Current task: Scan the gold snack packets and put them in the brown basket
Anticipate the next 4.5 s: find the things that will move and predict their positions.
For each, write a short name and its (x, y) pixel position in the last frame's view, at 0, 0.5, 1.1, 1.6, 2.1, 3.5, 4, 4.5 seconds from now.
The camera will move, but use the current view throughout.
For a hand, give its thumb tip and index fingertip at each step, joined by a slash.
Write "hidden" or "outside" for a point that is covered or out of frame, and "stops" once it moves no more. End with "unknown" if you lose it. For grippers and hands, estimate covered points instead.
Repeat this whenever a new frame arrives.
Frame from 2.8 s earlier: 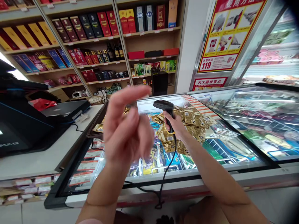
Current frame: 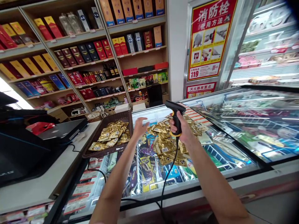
black handheld barcode scanner: (176, 114) (169, 117) (147, 133) (148, 133) (147, 133) (176, 114) (184, 111) (176, 114)
gold snack packet: hidden (158, 126) (127, 122) (124, 122) (125, 122) hidden hidden hidden
left hand: (146, 122)/(147, 119) (158, 129)/(156, 128) (124, 122)/(124, 124) (122, 122)/(122, 125) (122, 123)/(123, 125) (137, 125)/(137, 123) (176, 122)/(173, 124) unknown
right hand: (177, 111)/(172, 116) (169, 116)/(167, 122) (145, 139)/(148, 141) (145, 140)/(150, 142) (144, 141)/(150, 143) (174, 113)/(172, 117) (179, 111)/(179, 116) (171, 114)/(174, 120)

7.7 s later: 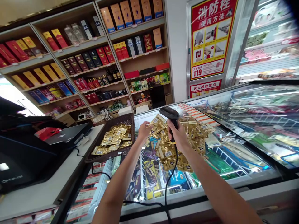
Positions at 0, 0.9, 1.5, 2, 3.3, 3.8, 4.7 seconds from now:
black handheld barcode scanner: (171, 118) (155, 131) (159, 129) (175, 120) (159, 127) (158, 128) (156, 131)
gold snack packet: (157, 124) (140, 125) (111, 138) hidden hidden hidden hidden
left hand: (154, 126)/(151, 125) (136, 129)/(135, 127) (110, 138)/(109, 138) (128, 129)/(129, 129) (131, 124)/(132, 126) (138, 130)/(135, 129) (136, 132)/(136, 129)
right hand: (167, 120)/(170, 125) (151, 136)/(154, 138) (155, 134)/(160, 138) (172, 117)/(172, 123) (155, 132)/(159, 136) (155, 133)/(159, 137) (152, 136)/(156, 140)

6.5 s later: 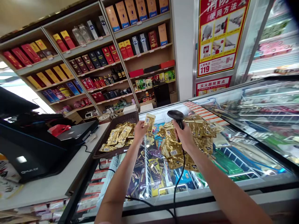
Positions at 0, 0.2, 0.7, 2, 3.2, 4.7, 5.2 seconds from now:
black handheld barcode scanner: (178, 119) (168, 122) (160, 128) (158, 132) (201, 111) (171, 123) (159, 132)
gold snack packet: (149, 123) (139, 123) (139, 124) (136, 124) hidden hidden hidden
gold snack packet: hidden hidden hidden hidden (179, 122) (145, 126) (140, 125)
left hand: (150, 124)/(147, 123) (138, 122)/(137, 121) (138, 125)/(137, 124) (134, 125)/(134, 123) (184, 125)/(177, 125) (144, 131)/(143, 129) (139, 130)/(138, 128)
right hand: (173, 121)/(176, 127) (163, 127)/(167, 131) (157, 136)/(161, 137) (156, 139)/(160, 141) (198, 109)/(197, 116) (166, 125)/(170, 131) (155, 137)/(159, 141)

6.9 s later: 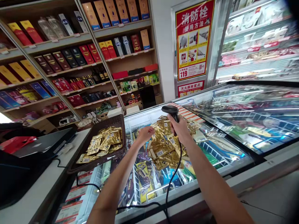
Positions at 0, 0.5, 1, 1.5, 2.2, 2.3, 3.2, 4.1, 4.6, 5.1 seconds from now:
black handheld barcode scanner: (172, 114) (164, 120) (155, 126) (145, 133) (145, 134) (145, 134) (148, 132) (170, 117) (156, 125) (145, 135)
gold snack packet: hidden (164, 126) (146, 129) (128, 129) (126, 129) (126, 128) (108, 139) hidden hidden hidden
gold snack packet: hidden hidden hidden hidden hidden hidden hidden (156, 132) (131, 129) (128, 131)
left hand: (155, 131)/(155, 132) (168, 134)/(162, 131) (142, 129)/(141, 131) (125, 131)/(125, 132) (122, 131)/(122, 133) (122, 131)/(122, 133) (108, 141)/(107, 141) (161, 139)/(154, 133) (133, 131)/(129, 130) (127, 133)/(126, 132)

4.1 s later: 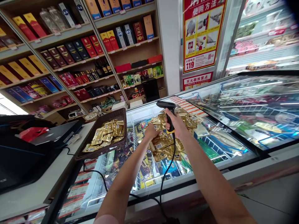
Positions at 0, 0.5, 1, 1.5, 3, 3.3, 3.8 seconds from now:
black handheld barcode scanner: (168, 111) (154, 119) (143, 129) (143, 128) (150, 126) (158, 117) (163, 115)
gold snack packet: (156, 126) (131, 122) (128, 124) (128, 125) (104, 136) hidden hidden
left hand: (161, 133)/(155, 126) (132, 125)/(129, 123) (127, 126)/(126, 125) (128, 127)/(127, 126) (101, 137)/(101, 134) (125, 125)/(127, 124) (155, 129)/(148, 128)
right hand: (165, 109)/(167, 116) (150, 120)/(155, 127) (139, 134)/(144, 138) (139, 134)/(144, 137) (145, 129)/(151, 133) (155, 118)/(157, 122) (160, 113)/(162, 119)

